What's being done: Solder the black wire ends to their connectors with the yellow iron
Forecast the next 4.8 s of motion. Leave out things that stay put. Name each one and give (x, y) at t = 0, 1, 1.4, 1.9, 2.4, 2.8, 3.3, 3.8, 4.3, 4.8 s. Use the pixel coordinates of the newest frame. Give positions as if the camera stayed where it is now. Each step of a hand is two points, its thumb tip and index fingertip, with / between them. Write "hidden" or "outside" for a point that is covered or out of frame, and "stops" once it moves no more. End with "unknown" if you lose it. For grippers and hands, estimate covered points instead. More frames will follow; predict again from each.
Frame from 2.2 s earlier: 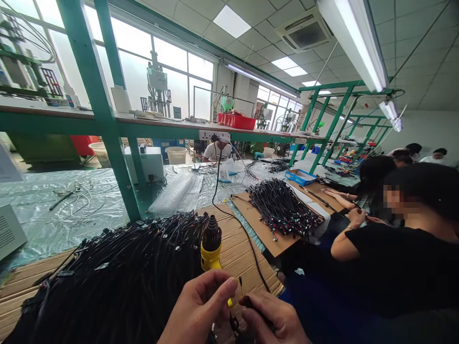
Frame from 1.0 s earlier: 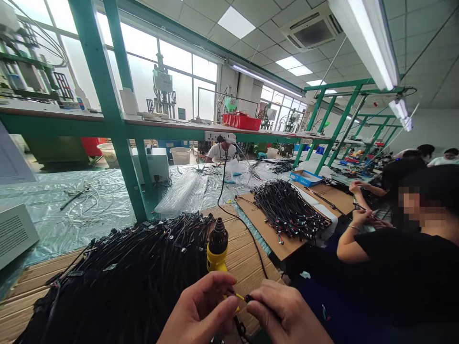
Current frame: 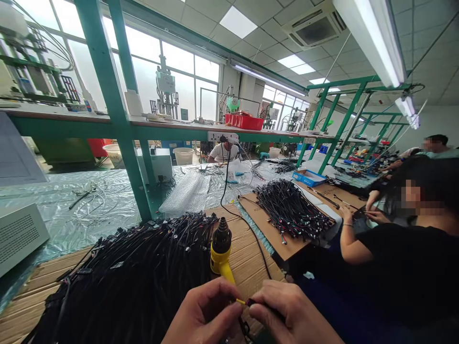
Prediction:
black cable with yellow wire end and connector: (249, 302) (235, 257) (252, 257) (251, 244) (230, 220) (227, 214) (224, 213) stops
left hand: (248, 306)/(244, 307) (202, 213)/(211, 210) (249, 198)/(247, 203) (242, 193)/(243, 199) (224, 188)/(229, 198) (214, 189)/(220, 199) (209, 191)/(215, 201) (209, 190)/(215, 200) (212, 192)/(217, 200) (213, 195)/(219, 202)
right hand: (251, 310)/(254, 324) (240, 262)/(235, 270) (255, 261)/(250, 268) (253, 249)/(251, 258) (232, 222)/(230, 231) (228, 215)/(229, 225) stops

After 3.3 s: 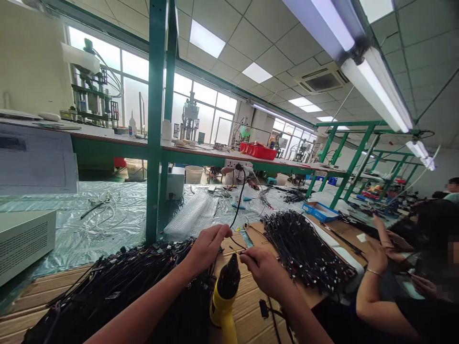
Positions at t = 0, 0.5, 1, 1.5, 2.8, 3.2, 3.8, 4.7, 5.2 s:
right hand: (244, 255)/(243, 266) (242, 254)/(244, 267) (242, 256)/(243, 268) (242, 256)/(243, 268) (242, 257)/(241, 266) (242, 256)/(238, 257) (244, 257)/(239, 257) (243, 257)/(238, 258) (241, 259)/(238, 267)

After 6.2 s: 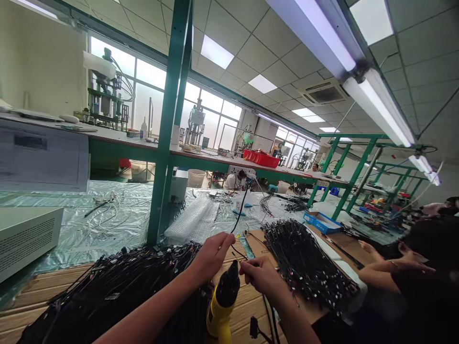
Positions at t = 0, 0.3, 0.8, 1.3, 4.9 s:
right hand: (239, 262)/(241, 279) (240, 264)/(241, 280) (240, 264)/(239, 280) (243, 265)/(238, 264) unknown

